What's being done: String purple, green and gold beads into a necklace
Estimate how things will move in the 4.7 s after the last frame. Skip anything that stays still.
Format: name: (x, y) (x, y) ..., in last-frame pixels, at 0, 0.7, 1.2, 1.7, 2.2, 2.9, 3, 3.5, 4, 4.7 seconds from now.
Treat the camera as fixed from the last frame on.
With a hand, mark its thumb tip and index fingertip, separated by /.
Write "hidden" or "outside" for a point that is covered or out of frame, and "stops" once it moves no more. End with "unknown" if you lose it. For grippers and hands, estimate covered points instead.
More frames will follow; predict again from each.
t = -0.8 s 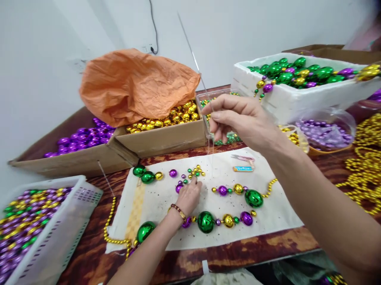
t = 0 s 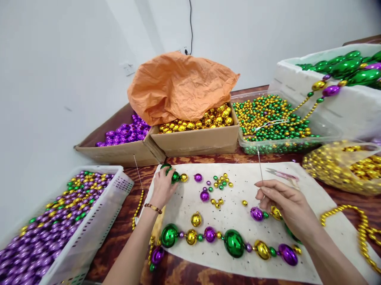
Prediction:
long beading needle: (260, 162) (251, 174) (272, 167) (240, 194) (234, 192) (239, 195) (225, 165) (234, 167) (242, 177) (242, 178)
large green bead: (174, 177) (167, 193) (179, 191) (212, 166) (217, 163) (236, 177) (241, 181) (247, 187) (252, 192) (253, 194)
left hand: (176, 181)/(175, 171) (171, 191)/(170, 186) (183, 197)/(179, 181) (204, 161)/(209, 160) (208, 159)/(215, 157) (232, 178)/(229, 164) (236, 180)/(233, 167) (223, 187)/(226, 184) (210, 189)/(214, 187) (211, 183)/(214, 182)
right hand: (264, 189)/(257, 186) (256, 199)/(252, 197) (270, 196)/(264, 187) (258, 215)/(249, 213) (255, 218)/(246, 215) (250, 206)/(241, 205) (249, 205)/(240, 200) (255, 200)/(253, 203) (260, 205)/(258, 209) (261, 206)/(258, 211)

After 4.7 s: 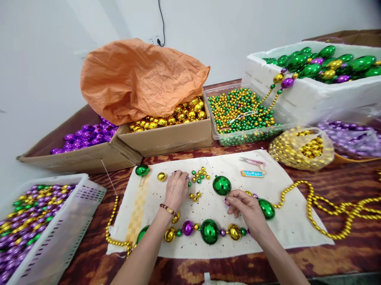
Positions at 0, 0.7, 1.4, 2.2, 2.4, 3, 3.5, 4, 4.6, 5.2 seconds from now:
long beading needle: (214, 172) (205, 184) (203, 185) (204, 187) (204, 188) (217, 197) (219, 164) (227, 143) (246, 98) (220, 101)
large green bead: (222, 185) (216, 195) (217, 198) (217, 199) (217, 199) (211, 188) (218, 188) (218, 187) (221, 191) (226, 198)
small purple bead: hidden (188, 171) (186, 173) (187, 173) (187, 173) (204, 177) hidden hidden hidden hidden
left hand: (188, 180)/(190, 178) (186, 172)/(190, 168) (184, 172)/(189, 168) (185, 173)/(188, 169) (185, 173)/(188, 168) (202, 173)/(207, 173) (218, 170)/(222, 173) (223, 169)/(226, 175) (222, 175)/(225, 177) (217, 194)/(220, 196)
right hand: (229, 196)/(228, 200) (227, 204)/(227, 211) (228, 207)/(228, 213) (228, 207)/(229, 214) (228, 208)/(229, 214) (220, 199)/(220, 205) (215, 161)/(215, 165) (223, 157)/(223, 159) (242, 126)/(243, 128) (228, 133)/(225, 138)

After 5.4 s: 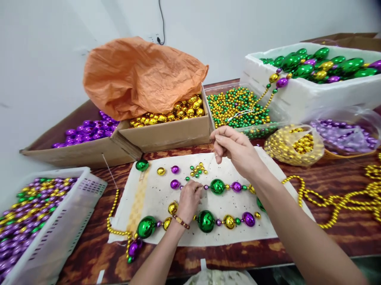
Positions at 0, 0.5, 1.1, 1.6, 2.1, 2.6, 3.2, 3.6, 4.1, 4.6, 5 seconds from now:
long beading needle: (210, 109) (209, 144) (187, 141) (185, 145) (202, 173) (197, 177) (188, 186) (189, 187) (188, 187) (192, 187) (192, 174)
large green bead: (218, 187) (204, 203) (200, 196) stops
medium gold bead: (161, 171) (161, 171) (161, 171) (161, 171) (160, 171) (156, 173) (171, 169) (170, 169) (169, 169) (186, 179) (199, 183)
left hand: (203, 189)/(206, 190) (187, 193)/(192, 193) (193, 184)/(196, 184) (194, 188)/(197, 190) (162, 173)/(160, 165) (161, 172)/(159, 168) (165, 168)/(169, 163) (164, 167)/(169, 162) (163, 168)/(168, 161) (178, 177)/(183, 168) (170, 182)/(174, 180)
right hand: (217, 136)/(213, 138) (214, 169)/(210, 169) (196, 167)/(191, 168) (193, 170)/(189, 170) (208, 191)/(205, 192) (205, 194)/(202, 195) (205, 203)/(199, 202) (204, 203)/(200, 203) (204, 203)/(199, 204) (198, 196)/(194, 196) (204, 191)/(201, 193)

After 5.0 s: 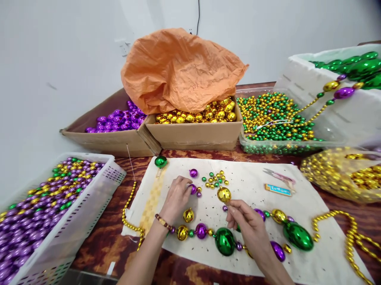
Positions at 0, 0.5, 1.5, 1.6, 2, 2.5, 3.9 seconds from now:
long beading needle: (218, 184) (224, 185) (217, 189) (215, 190) (211, 190) (214, 181) (204, 191)
medium gold bead: (224, 195) (231, 195) (229, 199) (227, 201) (223, 205) (224, 200) (220, 209)
small green bead: hidden hidden (205, 171) (201, 170) (200, 172) (217, 187) (210, 198)
medium purple bead: (193, 189) (193, 189) (193, 189) (193, 189) (193, 189) (193, 189) (191, 171)
left hand: (191, 187)/(195, 184) (200, 187)/(202, 187) (202, 170)/(207, 167) (199, 170)/(205, 166) (198, 172)/(202, 168) (192, 175)/(194, 169) (186, 170)/(190, 164)
right hand: (232, 208)/(228, 209) (237, 211)/(232, 208) (236, 213)/(229, 211) (235, 215)/(228, 211) (232, 218)/(226, 213) (229, 210)/(226, 214) (228, 222)/(224, 224)

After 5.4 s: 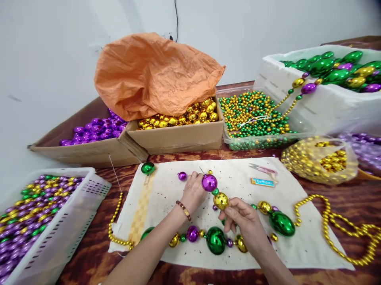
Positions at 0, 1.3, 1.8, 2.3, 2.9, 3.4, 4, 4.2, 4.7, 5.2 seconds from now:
long beading needle: (203, 173) (197, 177) (194, 178) (194, 178) (185, 185) (184, 186) (195, 195) (197, 196) (197, 171) (200, 163)
medium gold bead: (221, 201) (217, 203) (216, 203) (216, 204) (211, 208) (211, 207) (200, 202) (200, 204) (203, 207) (204, 206)
small green bead: (215, 192) (210, 193) (208, 193) (208, 193) (202, 198) (202, 198) (195, 191) (196, 193) hidden hidden
medium purple bead: (209, 183) (203, 185) (200, 186) (201, 186) (193, 191) (193, 192) (190, 182) (193, 184) (202, 188) (204, 196)
small gold bead: hidden hidden (196, 201) (188, 192) (175, 179) (174, 180) (183, 172) (188, 174) hidden hidden
left hand: (204, 185)/(210, 187) (189, 189)/(190, 188) (193, 194)/(194, 190) unknown
right hand: (226, 206)/(226, 212) (223, 209)/(223, 215) (221, 210)/(221, 217) (222, 210)/(222, 217) (217, 214)/(217, 221) (216, 214)/(217, 221) (206, 210)/(207, 217) (209, 196)/(208, 201) (197, 169)/(198, 173) (197, 170)/(199, 173)

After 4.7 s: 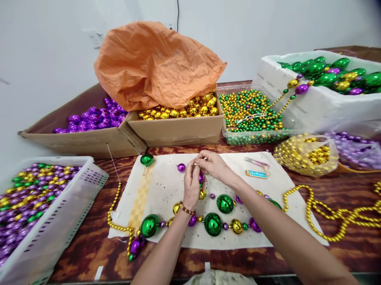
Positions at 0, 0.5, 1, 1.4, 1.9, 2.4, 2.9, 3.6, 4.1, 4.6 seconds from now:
long beading needle: (198, 161) (201, 152) (202, 146) (199, 143) (193, 127) (186, 135) (198, 150) (205, 161) (205, 162) (200, 167)
purple, green and gold bead necklace: (213, 224) (213, 225) (211, 224) (209, 224) (206, 226) (208, 241) stops
large green bead: (225, 203) (225, 203) (225, 203) (218, 200) (215, 202) (222, 218) stops
medium gold bead: (202, 194) (203, 194) (203, 198) (199, 201) (199, 199) (207, 208) (205, 215) stops
small green bead: hidden hidden hidden hidden hidden (203, 199) (198, 208) stops
medium purple bead: (201, 177) (203, 185) (202, 191) (201, 194) (197, 188) (199, 192) (196, 199) stops
medium gold bead: (177, 208) (177, 208) (177, 208) (177, 208) (177, 207) (178, 207) (178, 206) (169, 168) (168, 170) (166, 173)
left hand: (200, 167)/(200, 159) (202, 175)/(206, 176) (200, 180)/(204, 181) (199, 184)/(204, 181) (199, 188)/(204, 184) (196, 189)/(198, 186) (177, 205)/(180, 201) (166, 173)/(171, 162) (167, 170)/(167, 161) (151, 158)/(147, 150)
right hand: (198, 158)/(199, 162) (198, 159)/(200, 162) (199, 159)/(200, 164) (200, 156)/(202, 161) (198, 152)/(197, 155) (187, 156)/(184, 160) (197, 174)/(194, 177) (200, 186)/(196, 184) (201, 186)/(198, 183) (197, 189)/(194, 187)

